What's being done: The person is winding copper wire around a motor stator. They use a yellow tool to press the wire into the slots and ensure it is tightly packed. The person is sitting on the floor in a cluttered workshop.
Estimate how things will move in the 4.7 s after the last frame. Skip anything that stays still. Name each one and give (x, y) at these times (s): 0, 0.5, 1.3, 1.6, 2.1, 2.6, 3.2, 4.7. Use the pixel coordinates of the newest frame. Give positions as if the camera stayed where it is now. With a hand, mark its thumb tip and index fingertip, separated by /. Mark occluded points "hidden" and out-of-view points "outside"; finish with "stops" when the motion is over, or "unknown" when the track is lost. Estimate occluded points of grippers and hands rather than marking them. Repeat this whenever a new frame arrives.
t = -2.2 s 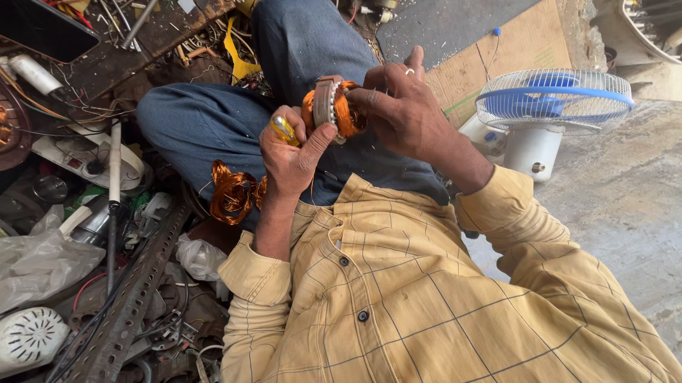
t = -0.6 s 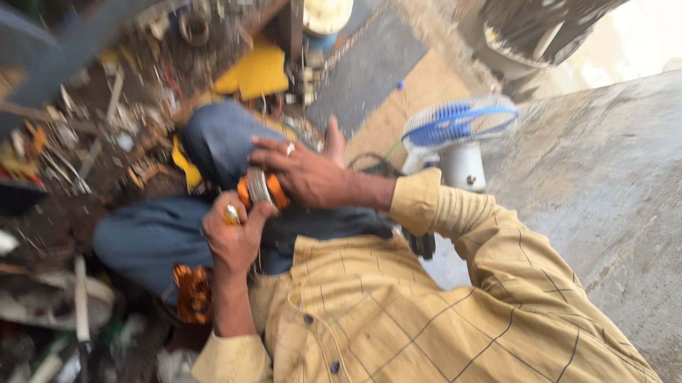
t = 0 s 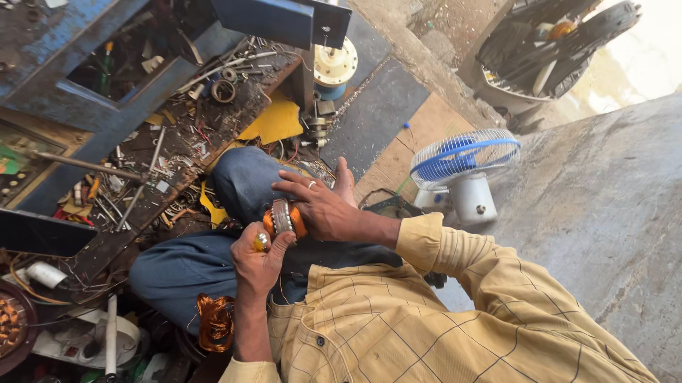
yellow-handled screwdriver: (261, 242) (260, 241) (260, 243) (254, 245) (245, 247) stops
left hand: (293, 232)/(266, 245) (293, 233)/(266, 248) (295, 233)/(270, 241) (288, 238)/(259, 249) (281, 241)/(257, 252) stops
right hand: (299, 223)/(288, 209) (308, 220)/(291, 216) (299, 223)/(276, 187) (309, 222)/(307, 214) (306, 226)/(296, 217) (296, 212)/(285, 200) (306, 223)/(300, 219) (310, 215)/(314, 206)

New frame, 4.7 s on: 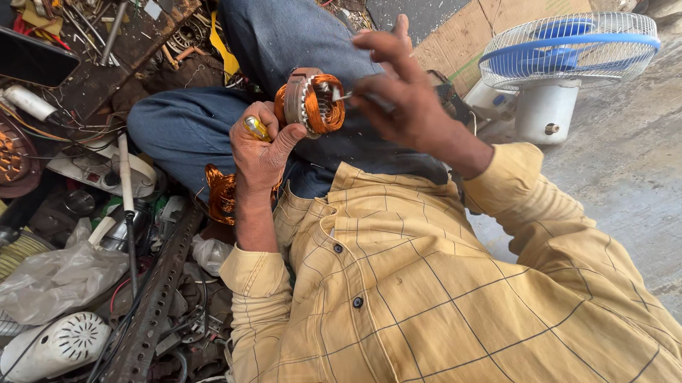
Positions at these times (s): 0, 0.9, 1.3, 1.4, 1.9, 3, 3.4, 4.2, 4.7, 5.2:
copper-wound motor stator: (309, 103) (320, 110) (356, 129) (360, 126) (393, 127) (381, 124) (376, 123) (380, 122) (373, 123) (382, 124)
yellow-handled screwdriver: (256, 128) (266, 144) (329, 175) (341, 174) (309, 139) (355, 116) (356, 129) (368, 124) (353, 126) (362, 131)
left hand: (302, 130)/(272, 137) (318, 138)/(290, 149) (369, 163)/(327, 168) (374, 164)/(335, 167) (321, 121)/(316, 120) (348, 128)/(340, 125) (344, 133)/(337, 124) (355, 124)/(346, 127) (350, 123)/(344, 115) (352, 130)/(348, 126)
right hand: (349, 101)/(358, 89) (354, 99)/(360, 93) (377, 126)/(396, 127) (384, 127)/(393, 121) (390, 124)/(390, 103) (392, 114)/(401, 105) (385, 117)/(393, 102) (375, 126)/(378, 104) (383, 125)/(401, 95) (380, 121)/(387, 105)

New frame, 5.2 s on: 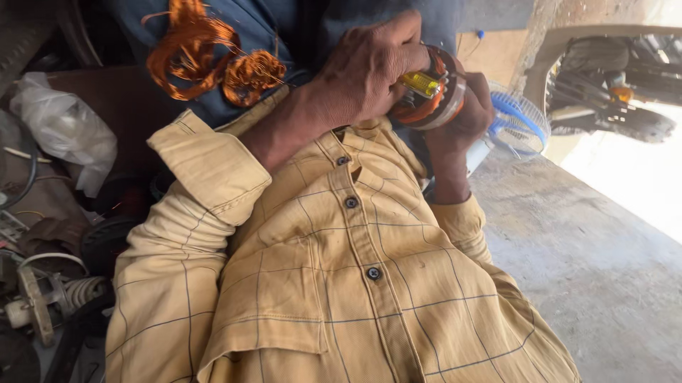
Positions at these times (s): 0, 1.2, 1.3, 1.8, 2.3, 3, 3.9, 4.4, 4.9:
copper-wound motor stator: (434, 89) (403, 88) (398, 80) (395, 86) (397, 84) (394, 85) (388, 90) (400, 83) (394, 79)
yellow-handled screwdriver: (422, 83) (390, 100) (383, 94) (380, 88) (375, 75) (372, 81) (368, 76) (384, 95) (375, 79)
left hand: (407, 75)/(414, 68) (394, 80)/(402, 68) (387, 72)/(398, 60) (397, 78)/(403, 62) (393, 67)/(418, 59) (385, 81)/(408, 60) (382, 78)/(393, 66) (403, 85)/(403, 66) (388, 75)/(390, 66)
right hand: (421, 84)/(440, 74) (399, 98)/(414, 75) (398, 95)/(412, 77) (392, 102)/(407, 80) (392, 101)/(409, 76) (392, 102)/(411, 76) (392, 101)/(406, 82) (396, 94)/(411, 77) (395, 90)/(410, 68)

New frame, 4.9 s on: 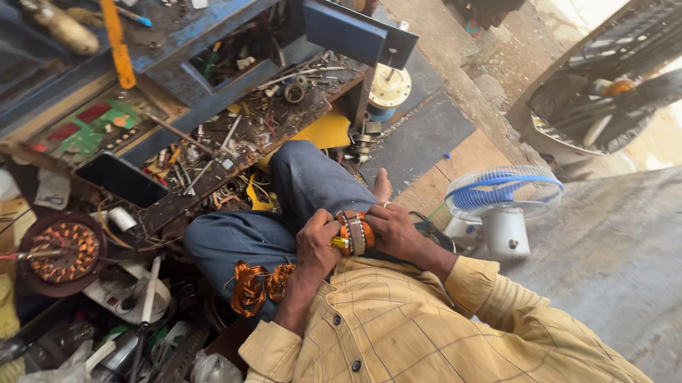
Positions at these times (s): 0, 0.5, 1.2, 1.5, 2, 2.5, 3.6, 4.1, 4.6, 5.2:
copper-wound motor stator: (355, 233) (362, 233) (375, 224) (377, 225) (374, 228) (372, 225) (377, 223) (371, 220) (366, 224) (369, 227)
yellow-handled screwdriver: (339, 243) (341, 237) (361, 230) (361, 231) (358, 234) (358, 231) (356, 230) (354, 226) (340, 238) (357, 235)
left hand: (346, 235)/(340, 232) (346, 234)/(338, 227) (380, 260)/(351, 202) (380, 251)/(352, 206) (378, 256)/(351, 207) (379, 248)/(349, 206) (376, 253)/(350, 205) (376, 251)/(348, 203) (343, 236)/(339, 228) (353, 241)/(344, 235)
right hand: (368, 235)/(363, 221) (372, 232)/(371, 222) (375, 232)/(374, 213) (382, 226)/(382, 216) (381, 225)/(382, 218) (380, 224)/(380, 212) (404, 222)/(396, 221) (389, 218)/(383, 210) (376, 225)/(374, 213) (374, 228)/(373, 215)

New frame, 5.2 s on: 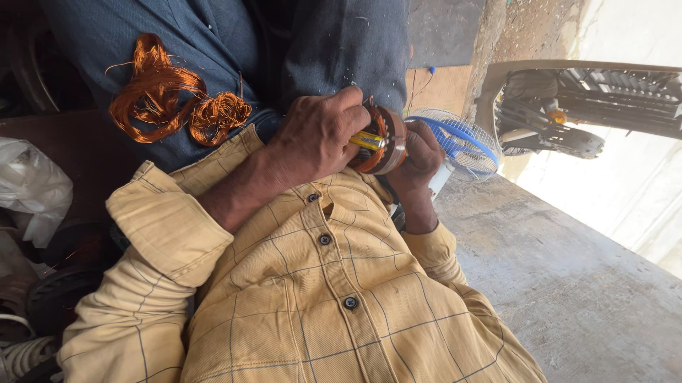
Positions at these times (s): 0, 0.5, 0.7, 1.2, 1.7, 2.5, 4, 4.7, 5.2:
copper-wound motor stator: (382, 139) (383, 135) (386, 139) (380, 144) (363, 147) (356, 149) (360, 150) (354, 148) (355, 149)
yellow-handled screwdriver: (368, 140) (371, 141) (378, 150) (364, 153) (347, 143) (342, 142) (346, 150) (335, 145) (336, 151)
left hand: (352, 140)/(354, 128) (359, 138)/(360, 130) (366, 138)/(365, 135) (358, 129)/(368, 126) (337, 128)/(359, 113) (339, 141)/(349, 125) (357, 144)/(371, 144) (344, 140)/(351, 139) (342, 142)/(353, 133)
right hand: (376, 140)/(391, 126) (380, 135)/(393, 122) (381, 136)/(393, 125) (381, 148)/(390, 139) (368, 158)/(383, 140) (359, 159)/(372, 141) (355, 155)/(369, 142) (356, 159)/(370, 140) (363, 166)/(365, 153)

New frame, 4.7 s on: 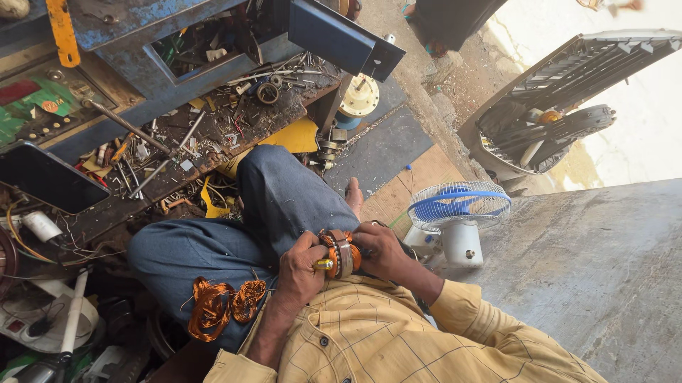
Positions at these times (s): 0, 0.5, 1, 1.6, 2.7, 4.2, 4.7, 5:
copper-wound motor stator: (340, 254) (337, 255) (335, 256) (332, 257) (332, 258) (332, 242) (322, 248) (315, 249)
yellow-handled screwdriver: (323, 264) (323, 267) (317, 259) (324, 270) (313, 261) (311, 246) (284, 260) (303, 270)
left hand: (327, 256)/(329, 252) (323, 259)/(323, 250) (323, 260)/(317, 252) (311, 265)/(313, 257) (306, 262)/(309, 246) (305, 252)/(305, 240) (316, 276)/(290, 229) (320, 266)/(304, 226)
right hand: (352, 258)/(348, 241) (357, 260)/(351, 250) (350, 261)/(342, 248) (349, 254)/(345, 246) (348, 253)/(342, 243) (347, 236)/(341, 225) (346, 259)/(333, 232) (336, 261)/(323, 240)

